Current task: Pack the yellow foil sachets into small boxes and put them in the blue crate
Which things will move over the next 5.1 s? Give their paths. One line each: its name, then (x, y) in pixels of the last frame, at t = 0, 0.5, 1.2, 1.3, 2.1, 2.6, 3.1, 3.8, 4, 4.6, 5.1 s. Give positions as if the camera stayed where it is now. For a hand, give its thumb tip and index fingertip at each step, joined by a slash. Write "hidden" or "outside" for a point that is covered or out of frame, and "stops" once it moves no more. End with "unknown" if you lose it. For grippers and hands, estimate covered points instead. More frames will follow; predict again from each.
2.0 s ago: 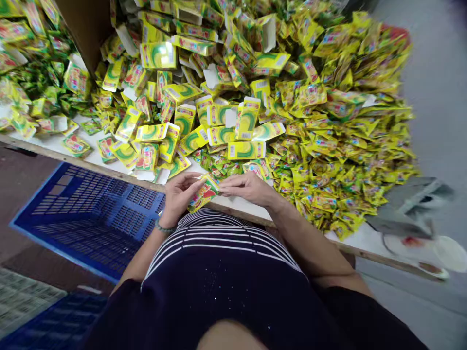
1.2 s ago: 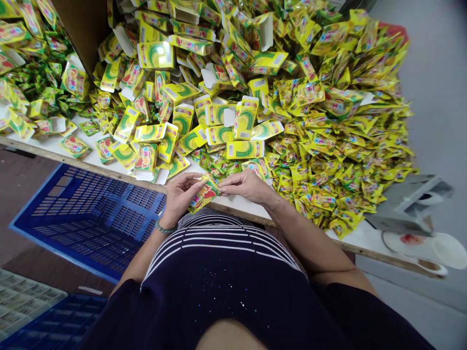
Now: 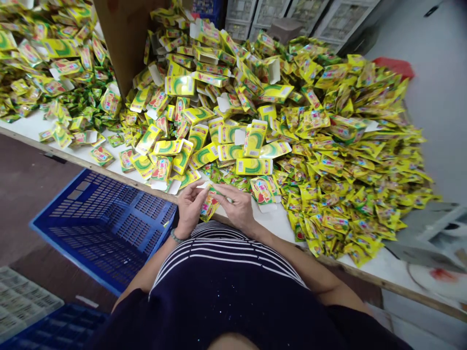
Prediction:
small yellow-green box: (209, 205) (144, 211) (152, 220) stops
small yellow-green box: (264, 190) (268, 187) (213, 200) (213, 199) (211, 211) (195, 213) (204, 215) (208, 218) (208, 219) (215, 221) (210, 222)
small green foil sachet: hidden (241, 198) (238, 198) (239, 195) (222, 192) (201, 195) (209, 197) (217, 201) (216, 204) hidden hidden
yellow foil sachet: hidden hidden hidden hidden hidden (218, 191) (217, 187) (234, 184) (229, 193) (222, 203) (220, 202)
left hand: (209, 191)/(204, 183) (149, 200)/(139, 197) (208, 200)/(207, 192) (209, 201)/(208, 191) (217, 209)/(215, 199) (200, 202)/(194, 196) (211, 204)/(207, 197) (214, 208)/(212, 199) (216, 208)/(213, 200) (221, 216)/(220, 204) (220, 219)/(218, 206)
right hand: (213, 195)/(209, 187) (257, 192)/(272, 179) (236, 203)/(232, 199) (239, 195)/(234, 190) (219, 195)/(221, 190) (220, 199)/(216, 189) (222, 189)/(219, 178) (230, 187)/(227, 177) (227, 194)/(223, 186) (219, 201)/(213, 199) (219, 208)/(221, 203)

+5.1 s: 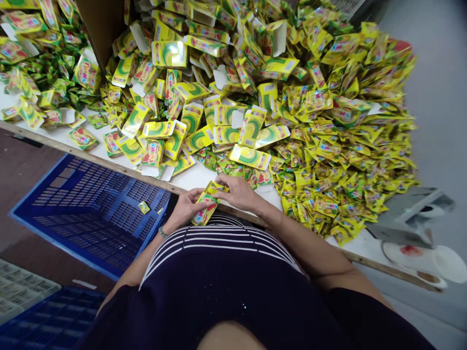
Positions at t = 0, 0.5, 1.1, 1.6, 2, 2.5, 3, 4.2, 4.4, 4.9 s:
small yellow-green box: (205, 209) (206, 210) (210, 184) (213, 187) (215, 189) (217, 189) (214, 191) hidden hidden (152, 217)
small yellow-green box: (250, 157) (250, 157) (250, 157) (250, 157) (250, 157) (250, 157) (250, 157) (189, 166) (201, 173) (203, 175)
left hand: (215, 205)/(213, 192) (215, 204)/(211, 191) (210, 175)/(201, 164) (214, 180)/(212, 173) (215, 180)/(205, 171) (216, 181)/(212, 170) (214, 181)/(216, 175) (201, 174)/(194, 166) (206, 171)/(198, 161) (209, 173)/(204, 165)
right hand: (214, 195)/(216, 189) (210, 192)/(211, 201) (218, 172)/(217, 160) (217, 177)/(218, 174) (217, 176)/(212, 177) (219, 176)/(215, 175) (218, 180)/(212, 174) (224, 172)/(219, 166) (226, 173)/(218, 161) (230, 163)/(232, 167)

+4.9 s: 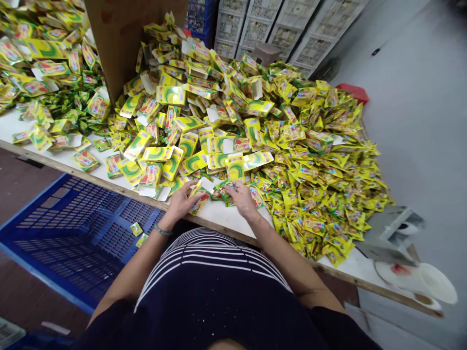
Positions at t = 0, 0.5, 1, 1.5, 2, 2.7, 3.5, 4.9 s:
small yellow-green box: (198, 195) (210, 207) (213, 209) (209, 210) stops
yellow foil sachet: hidden hidden (271, 174) (236, 192) (224, 198) (222, 193) (215, 197) hidden
left hand: (205, 194)/(200, 186) (216, 201)/(213, 195) (223, 199)/(216, 193) (220, 200)/(215, 195) (219, 205)/(216, 196) (218, 207)/(218, 195) (218, 208)/(218, 198) (209, 198)/(201, 190)
right hand: (224, 185)/(226, 188) (218, 190)/(227, 197) (261, 182)/(265, 170) (232, 194)/(231, 189) (224, 201)/(225, 204) (219, 199)/(219, 187) (217, 199)/(215, 178) (209, 193)/(208, 193)

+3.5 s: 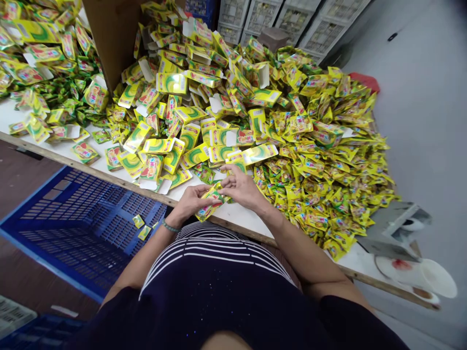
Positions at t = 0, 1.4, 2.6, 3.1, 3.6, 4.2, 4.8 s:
small yellow-green box: (209, 206) (207, 204) (160, 211) stops
small yellow-green box: (258, 189) (258, 189) (240, 196) (228, 204) (224, 197) (219, 195) (215, 197)
yellow foil sachet: hidden hidden hidden (261, 179) (249, 195) (238, 181) (218, 186)
left hand: (220, 202)/(219, 192) (210, 192)/(202, 184) (213, 205)/(212, 186) (227, 205)/(227, 200) (227, 194)/(224, 191) (223, 195)/(219, 189) (218, 190)/(213, 188)
right hand: (218, 193)/(216, 172) (210, 187)/(209, 187) (236, 205)/(242, 188) (257, 184)/(258, 173) (247, 197)/(248, 198) (240, 174)/(241, 176) (233, 179)/(237, 180)

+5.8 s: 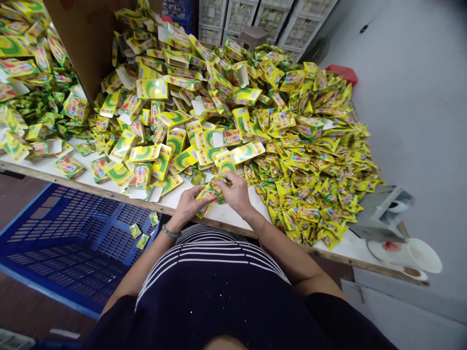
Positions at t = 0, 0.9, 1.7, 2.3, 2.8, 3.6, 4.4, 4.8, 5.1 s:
small yellow-green box: (207, 201) (209, 204) (212, 203) (212, 204) (215, 206) (174, 203) (136, 236) stops
small yellow-green box: (225, 164) (225, 164) (225, 164) (225, 164) (225, 164) (228, 168) (199, 191) (207, 196) (205, 199)
yellow foil sachet: hidden hidden hidden hidden hidden hidden (231, 184) (227, 181) (214, 188)
left hand: (216, 198)/(212, 190) (212, 200)/(214, 196) (210, 198)/(204, 187) (211, 197)/(206, 190) (214, 200)/(207, 191) (177, 196)/(175, 191) (206, 192)/(199, 177) (215, 195)/(209, 185) (215, 196)/(212, 188)
right hand: (214, 180)/(217, 181) (212, 189)/(211, 194) (216, 187)/(215, 186) (216, 190)/(213, 186) (213, 191)/(214, 192) (223, 175)/(232, 163) (231, 185)/(235, 181) (227, 181)/(228, 181) (220, 189)/(217, 189)

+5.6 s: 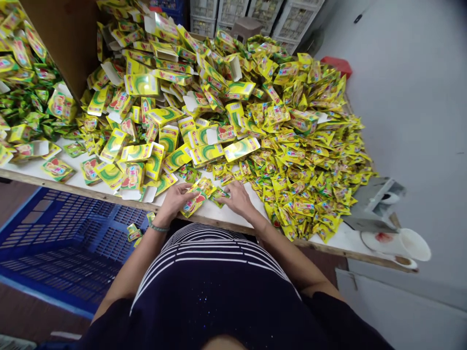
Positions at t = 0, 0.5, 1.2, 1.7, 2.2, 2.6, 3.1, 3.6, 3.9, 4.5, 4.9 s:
small yellow-green box: (193, 202) (197, 202) (203, 203) (203, 203) (194, 200) (192, 201) (194, 204) (196, 204) (196, 204) (192, 204) hidden
small green foil sachet: (218, 196) (213, 185) (214, 187) hidden hidden hidden hidden hidden hidden hidden hidden
left hand: (201, 192)/(198, 187) (204, 192)/(203, 185) (206, 193)/(206, 187) (209, 195)/(208, 188) (195, 187)/(195, 176) (192, 186)/(189, 182) (194, 191)/(187, 186) (196, 192)/(193, 185) (196, 191)/(193, 185) (190, 188)/(187, 181) (142, 202)/(133, 193)
right hand: (217, 196)/(227, 194) (218, 182)/(228, 184) (215, 191)/(223, 191) (206, 185)/(203, 183) (198, 188)/(201, 190) (196, 195)/(197, 194) (198, 190)/(193, 189) (199, 189)/(199, 186) (202, 192)/(197, 190) (195, 194)/(192, 187) (237, 165)/(232, 145)

